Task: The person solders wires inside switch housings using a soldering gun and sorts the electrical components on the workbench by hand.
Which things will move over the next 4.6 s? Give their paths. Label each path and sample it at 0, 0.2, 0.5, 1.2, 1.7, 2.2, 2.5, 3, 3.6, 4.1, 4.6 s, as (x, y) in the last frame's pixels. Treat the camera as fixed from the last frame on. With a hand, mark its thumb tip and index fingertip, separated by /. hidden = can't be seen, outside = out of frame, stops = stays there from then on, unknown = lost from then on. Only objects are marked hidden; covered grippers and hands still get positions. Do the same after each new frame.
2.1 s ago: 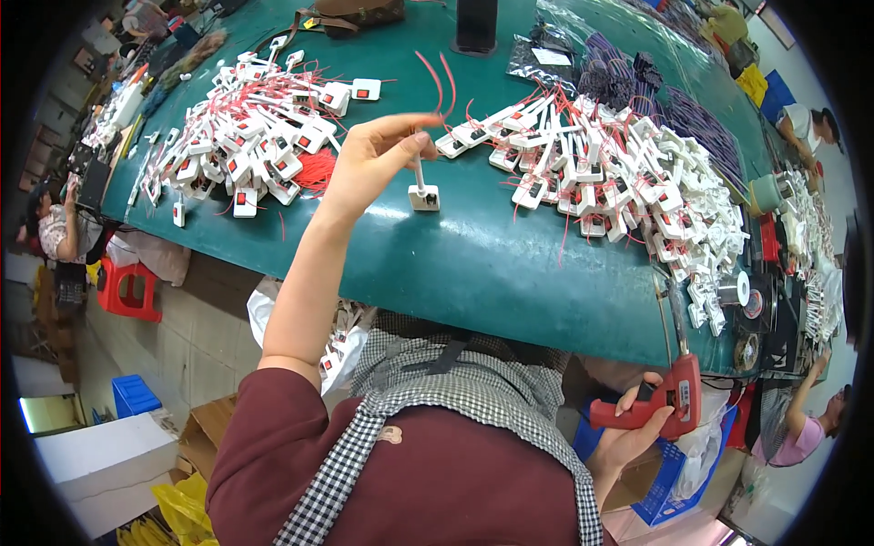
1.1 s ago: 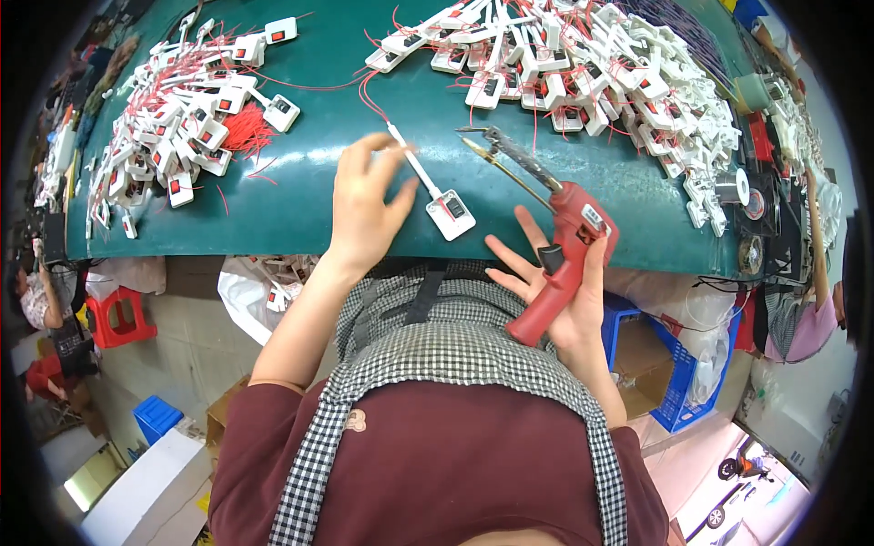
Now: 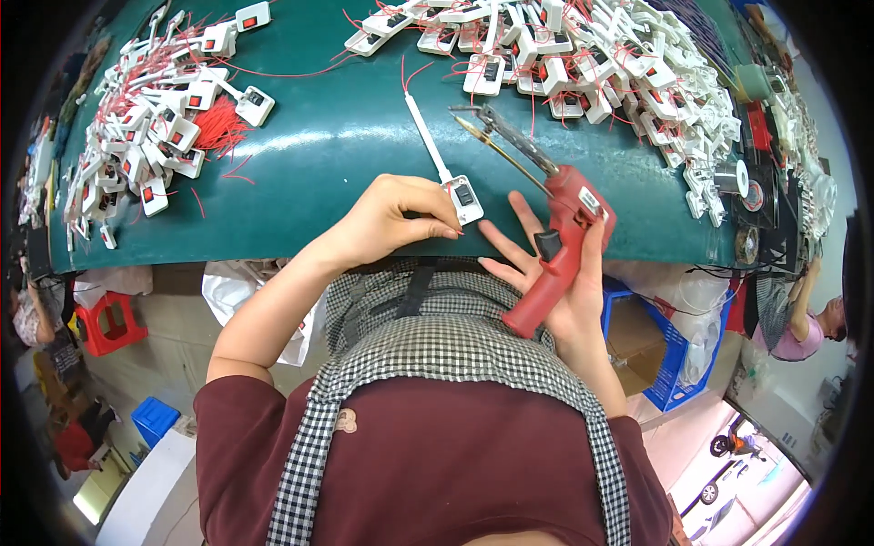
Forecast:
red soldering gun: (574, 212) (611, 242) (614, 284) (604, 300) (597, 297) (603, 299) (609, 301) (607, 294) (618, 294) (604, 264) (644, 287)
left hand: (450, 236)/(451, 231) (453, 224)/(452, 223) (442, 200)/(447, 189) (453, 215)/(453, 208) (454, 214)/(452, 208) (455, 213)/(454, 206) (456, 216)/(455, 210) (454, 213)/(453, 207) (325, 168)/(317, 162) (238, 160)/(232, 158) (297, 158)/(290, 155)
right hand: (609, 222)/(545, 189) (635, 261)/(578, 224) (612, 321)/(589, 269) (590, 335)/(571, 294) (585, 330)/(560, 318) (593, 333)/(574, 288) (602, 334)/(576, 298) (598, 327)/(579, 284) (616, 320)/(589, 291) (595, 290)/(589, 252) (602, 321)/(650, 250)

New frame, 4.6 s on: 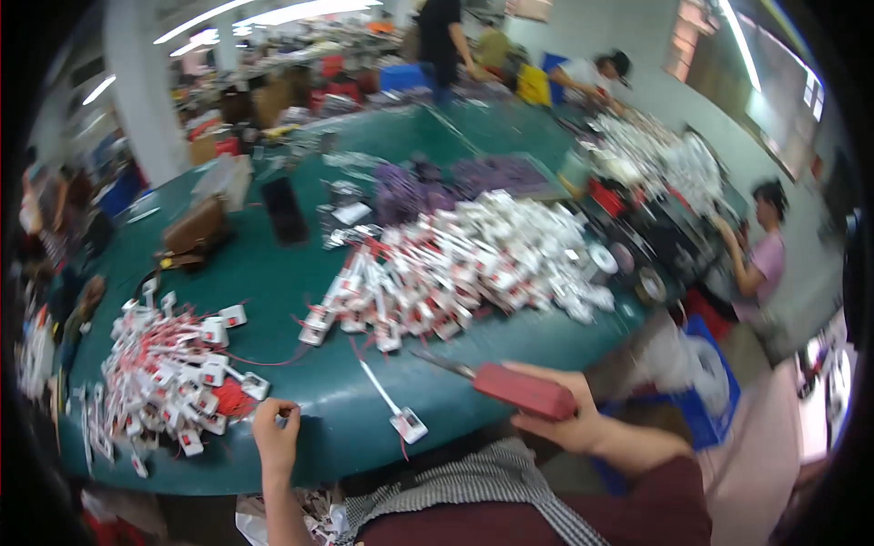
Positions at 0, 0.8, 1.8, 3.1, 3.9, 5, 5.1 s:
red soldering gun: (519, 390) (533, 423) (527, 421) (572, 385) (561, 381) (453, 356) (449, 357)
white switch housing with stem and red wires: (408, 425) (414, 416) (413, 412) (394, 379) hidden hidden hidden
white switch housing with stem and red wires: (254, 386) (254, 386) (254, 386) (254, 386) (259, 384) (418, 402) (415, 400)
left hand: (297, 413)/(293, 412) (412, 424)/(406, 421) (412, 422)/(406, 419) (407, 398)/(403, 363) (238, 365)/(229, 360) (408, 391)/(406, 359) (416, 386)/(416, 365)
right hand: (509, 425)/(506, 370) (532, 445)/(518, 430) (524, 441)/(516, 438) (576, 397)/(552, 397) (562, 394)/(547, 392) (424, 396)/(467, 325) (418, 397)/(465, 321)

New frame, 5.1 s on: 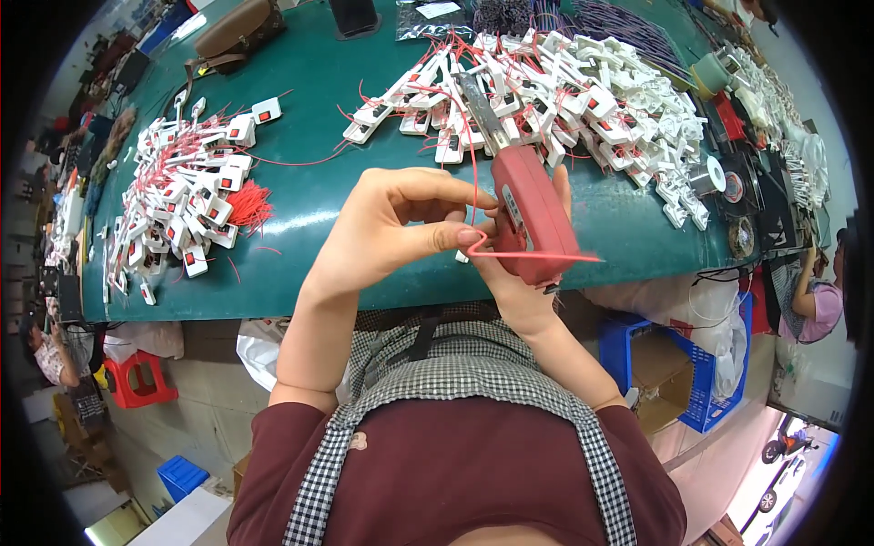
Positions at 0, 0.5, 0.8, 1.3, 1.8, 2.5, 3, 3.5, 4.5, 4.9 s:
red soldering gun: (527, 207) (514, 199) (512, 198) (561, 220) (540, 208) (533, 200) (525, 212) (569, 245) (583, 311) (575, 305)
white switch housing with stem and red wires: (464, 251) (460, 249) (460, 251) (454, 238) (433, 217) (432, 216) (455, 247) (443, 256) (438, 260) (437, 261)
left hand: (475, 238)/(483, 206) (461, 219)/(469, 197) (459, 223)/(459, 217) (357, 177)/(339, 176) (458, 248)/(456, 242) (455, 239)/(451, 236) (440, 270)/(439, 266) (437, 260)/(441, 254) (432, 268)/(426, 264) (433, 269)/(426, 268)
right hand: (470, 247)/(561, 169) (464, 242)/(544, 157) (462, 237)/(544, 158) (544, 251)/(536, 215) (535, 234)/(513, 206) (531, 224)/(510, 195) (524, 232)/(502, 206) (557, 279)/(543, 243) (562, 346)/(554, 317) (556, 335)/(553, 335)

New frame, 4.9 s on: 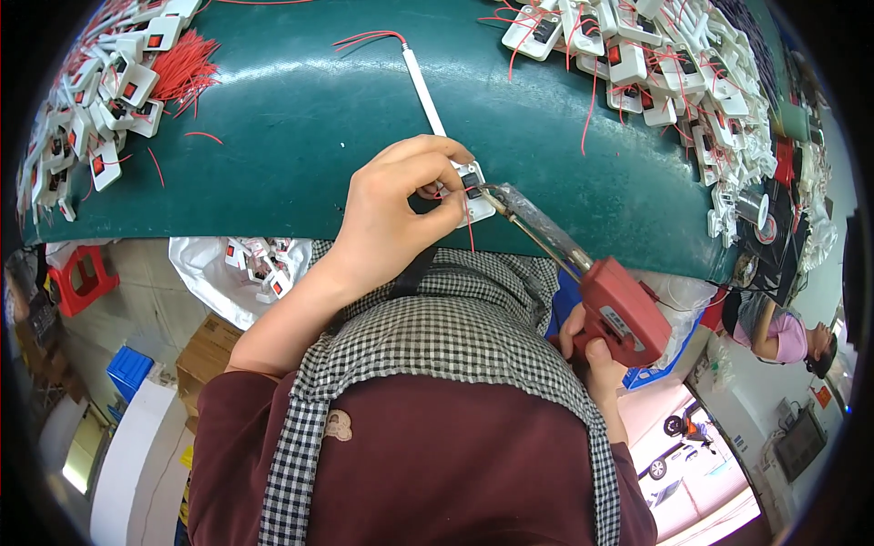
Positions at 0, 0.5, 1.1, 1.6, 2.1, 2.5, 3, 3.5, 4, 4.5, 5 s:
red soldering gun: (620, 307) (621, 306) (635, 310) (645, 304) (652, 295) (620, 291) (643, 321) (615, 320) (614, 308) (611, 308) (634, 306)
short red wire: (205, 135) (205, 135) (205, 135) (205, 135) (273, 137) (347, 145) (454, 167) (444, 204) (453, 203) (451, 204) hidden
left hand: (457, 196)/(449, 192) (456, 197)/(450, 191) (456, 197)/(450, 191) (463, 203)/(457, 196) (222, 122)/(216, 109) (211, 158)/(205, 155) (443, 178)/(440, 170) (457, 204)/(449, 200) (456, 196)/(454, 198) (457, 198)/(453, 200) (461, 205)/(457, 198)
right hand: (598, 345)/(576, 317) (604, 341)/(579, 309) (607, 348)/(595, 285) (631, 339)/(603, 293) (639, 331)/(620, 279) (599, 315)/(605, 270) (621, 361)/(618, 290) (594, 359)/(582, 300) (594, 344)/(571, 311) (583, 347)/(565, 306) (617, 343)/(601, 286)

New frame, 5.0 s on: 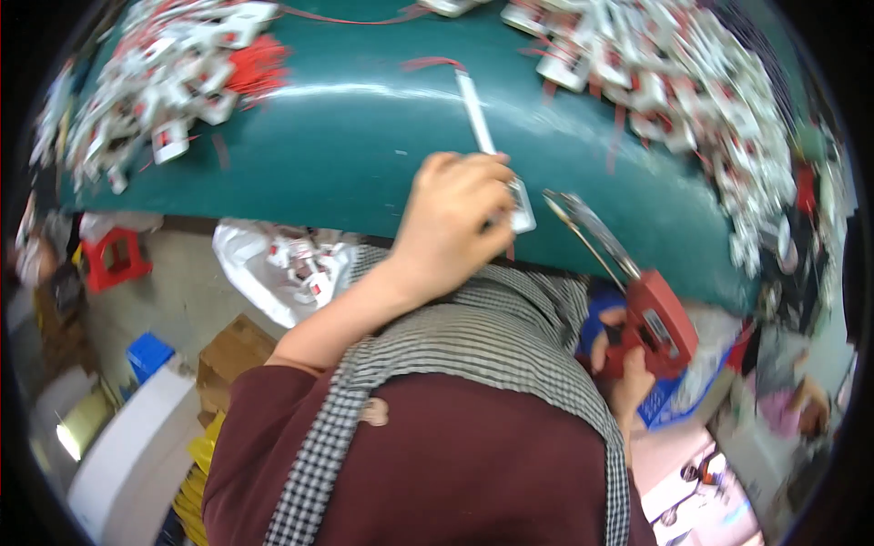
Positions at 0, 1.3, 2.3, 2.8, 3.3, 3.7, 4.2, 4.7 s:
red soldering gun: (657, 319) (650, 299) (672, 319) (614, 234) (608, 175) (583, 181) (606, 201) (607, 218)
white switch housing with stem and red wires: (518, 206) (513, 219) (513, 219) (513, 219) (532, 171) (571, 126) stops
white switch housing with stem and red wires: hidden (218, 115) (355, 168) (469, 196) (443, 171) (434, 187) (440, 187) (419, 190)
left hand: (504, 217)/(501, 209) (233, 111)/(229, 120) (349, 187)/(340, 191) (456, 219)/(448, 214) (438, 203)/(432, 200) (418, 205)/(425, 187) (425, 218)/(438, 207) (408, 207)/(405, 200)
right hand: (640, 351)/(626, 303) (631, 320)/(644, 281) (660, 342)/(647, 308) (646, 261)/(569, 202) (633, 206)/(582, 141) (614, 211)/(552, 148) (632, 233)/(580, 168) (614, 241)/(577, 195)

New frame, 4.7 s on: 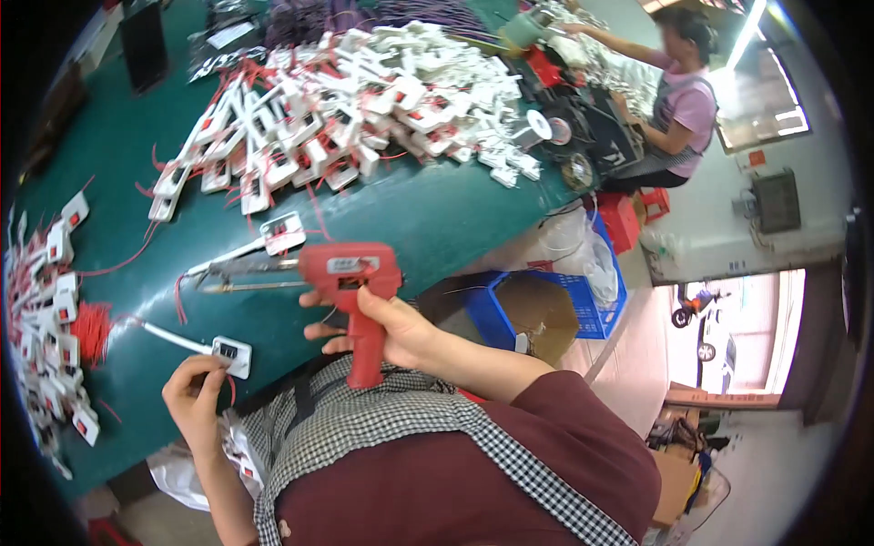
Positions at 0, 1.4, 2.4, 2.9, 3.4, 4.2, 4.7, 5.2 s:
red soldering gun: (348, 273) (374, 323) (375, 318) (393, 296) (393, 296) (383, 322) (384, 322) (396, 303)
left hand: (232, 375)/(227, 371) (232, 361)/(227, 364) (236, 361)/(228, 364) (129, 346)/(123, 336) (106, 343)/(99, 339) (237, 364)/(229, 367) stops
right hand: (361, 286)/(321, 276) (379, 369)/(364, 345) (378, 361)/(357, 325) (396, 335)/(375, 294) (394, 337)/(373, 292) (383, 364)/(369, 332) (387, 368)/(370, 344) (399, 341)/(377, 301)

